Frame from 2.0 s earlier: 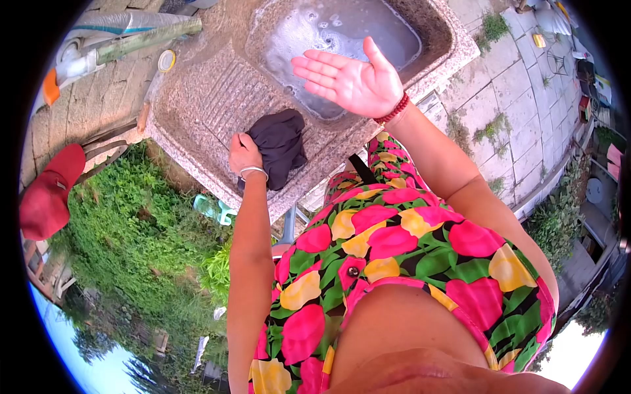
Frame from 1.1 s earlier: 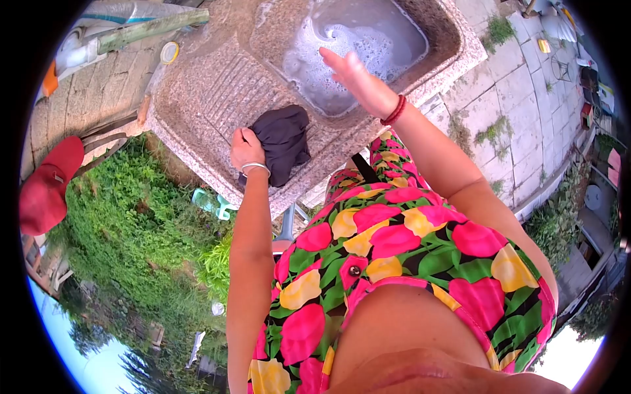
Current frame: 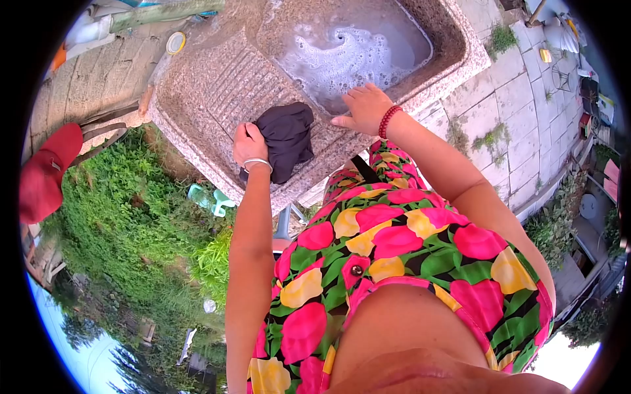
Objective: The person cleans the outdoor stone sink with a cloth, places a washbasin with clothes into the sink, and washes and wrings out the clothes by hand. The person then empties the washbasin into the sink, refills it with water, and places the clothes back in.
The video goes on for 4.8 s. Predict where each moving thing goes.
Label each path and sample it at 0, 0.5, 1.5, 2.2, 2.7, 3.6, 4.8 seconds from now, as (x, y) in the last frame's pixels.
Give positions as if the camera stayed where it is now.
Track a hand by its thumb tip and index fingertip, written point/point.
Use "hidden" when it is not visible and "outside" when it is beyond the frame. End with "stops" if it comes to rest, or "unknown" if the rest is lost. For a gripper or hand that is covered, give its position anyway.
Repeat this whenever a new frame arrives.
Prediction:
gray cleaning cloth: hidden hidden hidden hidden outside outside (295, 71)
right hand: (337, 124)/(347, 96) (322, 124)/(322, 66) (322, 127)/(319, 80) (345, 121)/(356, 112) (400, 39)/(410, 31) unknown

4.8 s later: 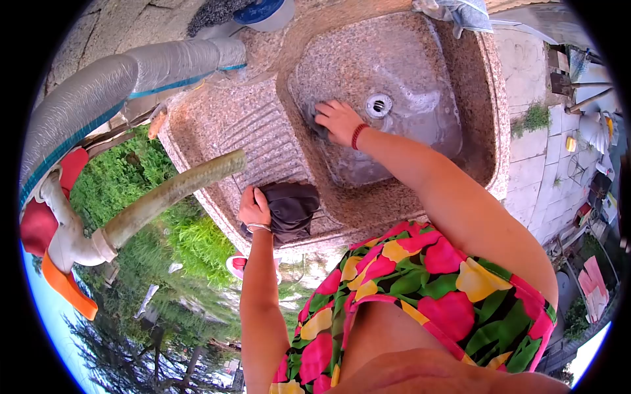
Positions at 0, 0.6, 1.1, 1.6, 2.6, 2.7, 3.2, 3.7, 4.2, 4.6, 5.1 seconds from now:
gray cleaning cloth: (319, 123) (418, 33) (451, 149) (348, 175) (373, 57) (400, 63) (400, 137) (439, 8) stops
right hand: (331, 131)/(319, 121) (424, 47)/(425, 41) (428, 154)/(431, 151) (358, 194)/(355, 185) (386, 61)/(383, 55) (424, 81)/(424, 75) (406, 133)/(408, 126) (508, 14)/(520, 4) (438, 107)/(448, 109) (418, 116)/(422, 116) (390, 104)/(385, 114)

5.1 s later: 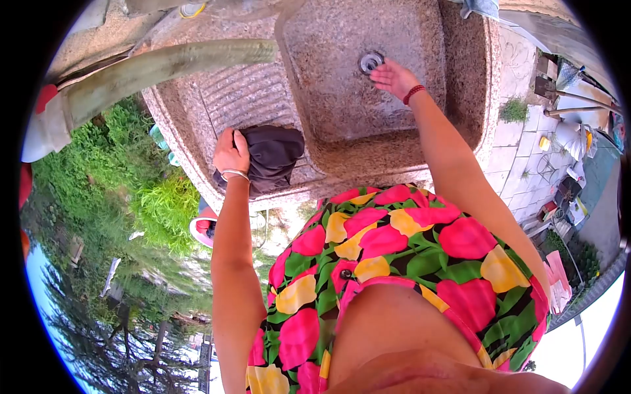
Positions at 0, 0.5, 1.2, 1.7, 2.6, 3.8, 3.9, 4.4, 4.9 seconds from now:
pink plastic washbasin: (204, 230) (204, 230) (204, 230) (204, 230) (204, 230) (204, 230) (204, 230) (210, 248) (224, 245)
navy garment with light blue waistband: hidden hidden hidden hidden hidden (233, 235) (233, 235) (239, 229) (250, 228)
left hand: (236, 132)/(233, 129) (236, 132)/(232, 129) (236, 132)/(233, 129) (236, 133)/(233, 130) (235, 132)/(231, 131) (250, 245)/(254, 246) (252, 246)/(257, 247) (240, 243)/(246, 247) (257, 243)/(258, 241)
right hand: (385, 63)/(377, 72) (360, 53)/(348, 60) (383, 59)/(387, 57) (383, 71)/(390, 67) (372, 60)/(391, 61) (215, 231)/(213, 225) (216, 230)/(214, 222) (202, 214)/(199, 209) (214, 212)/(212, 209)

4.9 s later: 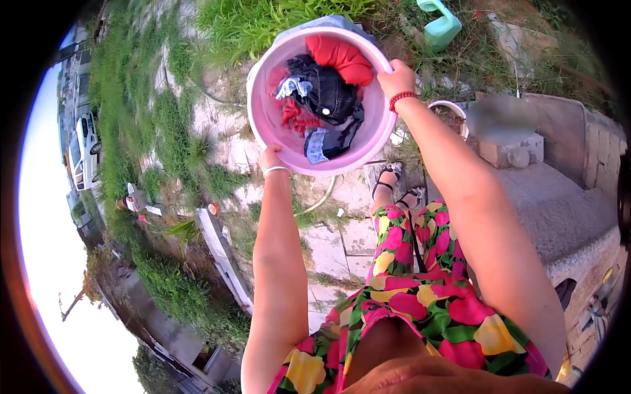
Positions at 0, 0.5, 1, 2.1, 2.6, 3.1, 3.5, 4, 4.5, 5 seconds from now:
pink plastic washbasin: (321, 101) (371, 199) (515, 338) (516, 361) (528, 328) (522, 323) stops
red garment: (340, 58) (409, 149) (600, 301) (542, 357) (551, 326) (545, 344) (541, 318) (547, 331) (543, 331) (539, 297)
black garment with white button: (323, 91) (382, 196) (539, 337) (526, 365) (537, 331) (536, 350) (528, 317) (530, 335) (509, 340) (506, 325)
navy garment with light blue waistband: (326, 143) (365, 256) (465, 374) (494, 382) (509, 352) stops
left hand: (277, 145)/(277, 143) (296, 238)/(293, 228) (344, 373)/(359, 343) (540, 346)/(543, 338) (548, 312)/(551, 304) (532, 341)/(540, 333) (523, 311)/(534, 301) (548, 318)/(539, 317) (509, 323)/(524, 313) (518, 328)/(521, 311)
right hand: (383, 73)/(385, 68) (454, 192)/(455, 189) (531, 337)/(533, 334) (495, 381)/(496, 379) (504, 352)/(504, 351) (527, 354)/(533, 357) (524, 321)/(528, 321) (535, 345)/(534, 332) (530, 337)/(538, 338) (532, 298)/(531, 296)

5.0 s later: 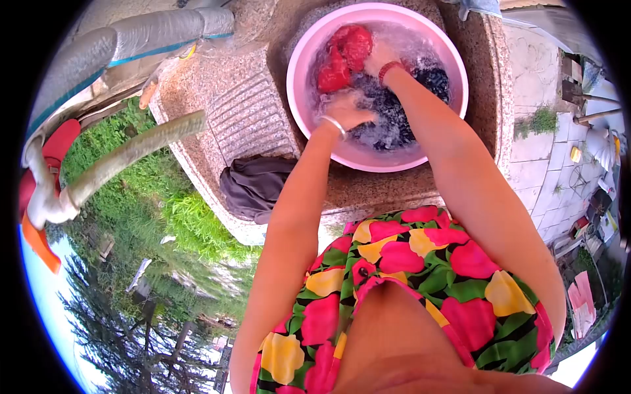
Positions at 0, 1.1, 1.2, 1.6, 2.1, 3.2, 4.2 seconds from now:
red garment: (345, 56) (367, 70) (360, 57) (361, 46) (361, 76) (375, 183) (386, 157)
black garment with white button: (388, 116) (387, 131) stops
left hand: (375, 108)/(363, 94) (358, 101)/(346, 70) (360, 99)/(351, 73) (366, 84)/(355, 76) (351, 95)/(346, 83) (385, 175)/(380, 152) (358, 104)/(355, 89)
right hand: (360, 57)/(365, 53) (372, 83)/(376, 53) (370, 84)/(376, 57) (360, 79)/(358, 73) (362, 111)/(369, 68) (373, 216)/(373, 151) (380, 158)/(368, 73)

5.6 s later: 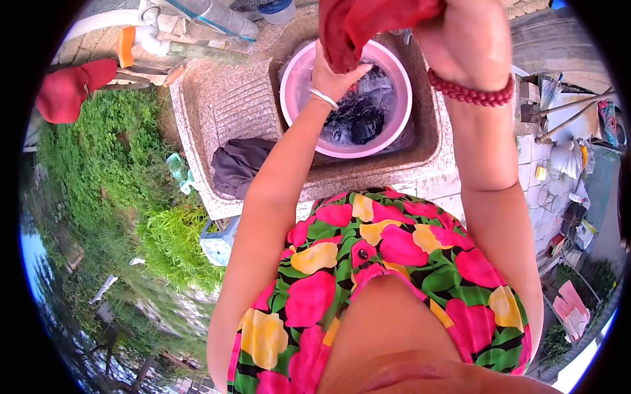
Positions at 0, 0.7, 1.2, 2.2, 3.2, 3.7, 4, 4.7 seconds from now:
red garment: (360, 22) (372, 63) (354, 126) (338, 96) (325, 92) (319, 116) (317, 126) (267, 95)
left hand: (369, 72)/(338, 41) (383, 48)/(381, 37) (365, 164)/(371, 141) (301, 63)/(314, 61) (319, 70)/(339, 70) (341, 87)/(351, 97) (343, 113)/(340, 123) (238, 84)/(257, 83)
right hand: outside (384, 80)/(357, 113) (358, 87)/(341, 87) (371, 82)/(351, 87) (337, 93)/(347, 86) (321, 129)/(324, 120) (317, 148)/(317, 137) (316, 102)/(328, 69)

